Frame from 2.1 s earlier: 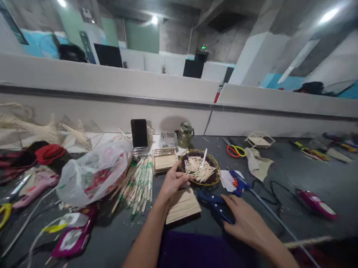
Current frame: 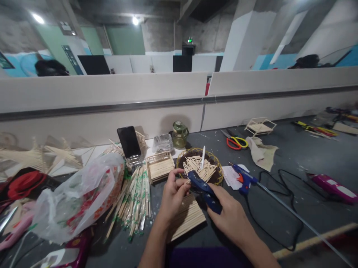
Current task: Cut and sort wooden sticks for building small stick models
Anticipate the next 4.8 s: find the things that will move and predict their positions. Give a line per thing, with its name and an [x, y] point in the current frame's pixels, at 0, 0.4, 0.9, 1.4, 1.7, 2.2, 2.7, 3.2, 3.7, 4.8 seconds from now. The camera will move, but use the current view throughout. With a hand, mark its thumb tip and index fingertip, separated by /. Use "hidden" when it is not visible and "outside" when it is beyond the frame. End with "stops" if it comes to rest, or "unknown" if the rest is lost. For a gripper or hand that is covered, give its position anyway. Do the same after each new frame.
dark blue cutting pliers: [207, 194] [207, 194] [207, 196] [205, 195] [203, 192] [203, 190] [203, 188] [202, 188] [202, 188] [209, 190]
short wooden stick: [186, 182] [193, 188] [196, 188] [196, 184] [193, 180] [194, 179] [195, 177] [194, 178] [193, 177] [190, 176]
left hand: [191, 183]/[184, 174] [190, 187]/[188, 179] [192, 188]/[193, 179] [194, 185]/[191, 176] [193, 180]/[190, 175] [194, 181]/[191, 176] [197, 180]/[195, 174] [196, 181]/[194, 176] [195, 180]/[191, 175] [195, 179]/[187, 176]
right hand: [212, 205]/[205, 185] [214, 204]/[207, 184] [212, 205]/[206, 185] [206, 201]/[203, 192] [205, 198]/[200, 191] [205, 196]/[200, 192] [205, 195]/[207, 196] [204, 195]/[205, 196] [203, 194]/[205, 197] [209, 199]/[209, 200]

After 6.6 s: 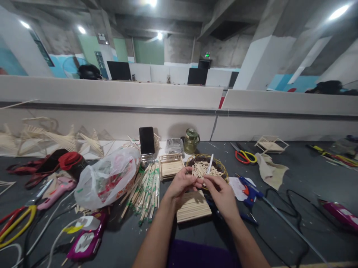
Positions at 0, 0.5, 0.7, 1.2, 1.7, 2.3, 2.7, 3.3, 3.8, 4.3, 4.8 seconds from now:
short wooden stick: [196, 176] [189, 177] [168, 174] [166, 190] [171, 191] [164, 187] [162, 184] [164, 185] [167, 187] stops
thin wooden stick: [202, 179] [205, 178] [187, 187] [176, 197] [178, 198] [177, 195] [177, 195] [178, 190] stops
left hand: [198, 178]/[193, 171] [195, 182]/[194, 174] [175, 179]/[173, 171] [170, 199]/[166, 181] [173, 200]/[165, 179] [169, 195]/[166, 181] [168, 189]/[165, 179] [179, 188]/[168, 176] [181, 192]/[175, 182] stops
right hand: [207, 181]/[204, 179] [207, 175]/[207, 176] [188, 187]/[188, 186] [178, 195]/[177, 194] [179, 195]/[178, 194] [179, 195]/[178, 195] [179, 196]/[177, 196] [181, 193]/[178, 195] [180, 192]/[178, 192] [180, 192]/[177, 193] [183, 190]/[178, 192]

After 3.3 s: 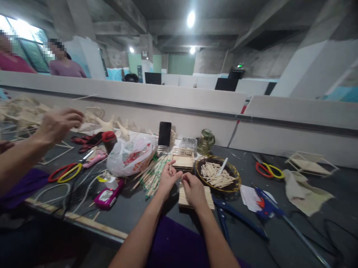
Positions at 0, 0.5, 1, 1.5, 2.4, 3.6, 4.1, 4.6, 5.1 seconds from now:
thin wooden stick: [182, 177] [182, 176] [183, 176] [184, 176] [193, 174] [180, 170] [177, 170] [187, 174] [188, 176]
left hand: [183, 172]/[176, 162] [184, 177]/[180, 168] [184, 176]/[181, 166] [183, 176]/[180, 167] stops
right hand: [185, 180]/[182, 181] [184, 179]/[182, 179] [184, 179]/[181, 180] [187, 177]/[182, 178] [197, 175]/[194, 173] [182, 171]/[178, 168] [177, 171]/[177, 170] [196, 173]/[195, 174] [196, 174]/[194, 177]

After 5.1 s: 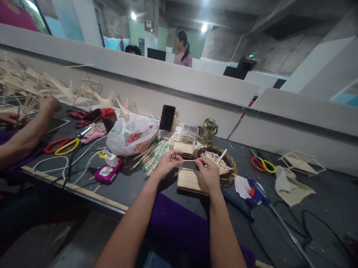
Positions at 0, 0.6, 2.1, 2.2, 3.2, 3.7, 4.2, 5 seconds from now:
short wooden stick: [172, 158] [172, 158] [172, 158] [172, 158] [175, 159] [171, 149] hidden hidden
thin wooden stick: [189, 161] [189, 161] [188, 161] [188, 161] [181, 159] [173, 148] [198, 139] [201, 151]
left hand: [184, 163]/[183, 154] [184, 163]/[183, 154] [183, 163]/[183, 155] [183, 163]/[183, 154] [181, 157]/[180, 150] [174, 150]/[173, 145] [180, 153]/[176, 152] [185, 151]/[177, 155]
right hand: [198, 160]/[195, 162] [196, 161]/[194, 163] [195, 161]/[193, 164] [195, 162]/[193, 164] [183, 160]/[183, 163] [173, 153]/[169, 148] [199, 139]/[201, 139] [201, 155]/[201, 154]

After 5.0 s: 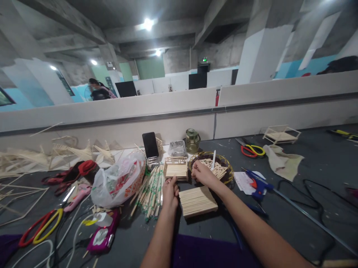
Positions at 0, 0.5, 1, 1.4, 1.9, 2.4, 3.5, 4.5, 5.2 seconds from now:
thin wooden stick: [193, 167] [191, 161] [185, 158] [184, 157] [183, 157] [185, 158] [211, 194] [198, 219] [199, 219]
wicker basket of cut sticks: [212, 168] [218, 160] stops
left hand: [178, 175]/[172, 181] [177, 171]/[173, 179] [173, 171]/[171, 178] [172, 171]/[171, 178] [173, 171]/[170, 178] [174, 172]/[171, 179] [174, 175]/[172, 176] [175, 219]/[174, 218] [174, 220]/[176, 220]
right hand: [194, 171]/[195, 170] [193, 160]/[194, 160] [188, 160]/[186, 160] [187, 158]/[184, 159] [186, 159]/[184, 159] [187, 159]/[186, 159] [213, 192]/[214, 194] [199, 222]/[197, 217] [200, 222]/[197, 216]

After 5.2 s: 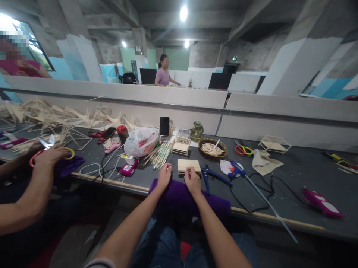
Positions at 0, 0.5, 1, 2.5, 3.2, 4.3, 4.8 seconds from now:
short wooden stick: hidden hidden hidden [186, 137] [175, 153] hidden hidden
left hand: [172, 167]/[173, 168] [173, 165]/[173, 167] [172, 166]/[172, 168] [190, 136]/[187, 136] [176, 148]/[176, 146] unknown
right hand: [187, 172]/[186, 170] [184, 175]/[181, 175] [183, 175]/[181, 173] [177, 181]/[175, 179] [172, 171]/[171, 170] [211, 180]/[208, 181] unknown

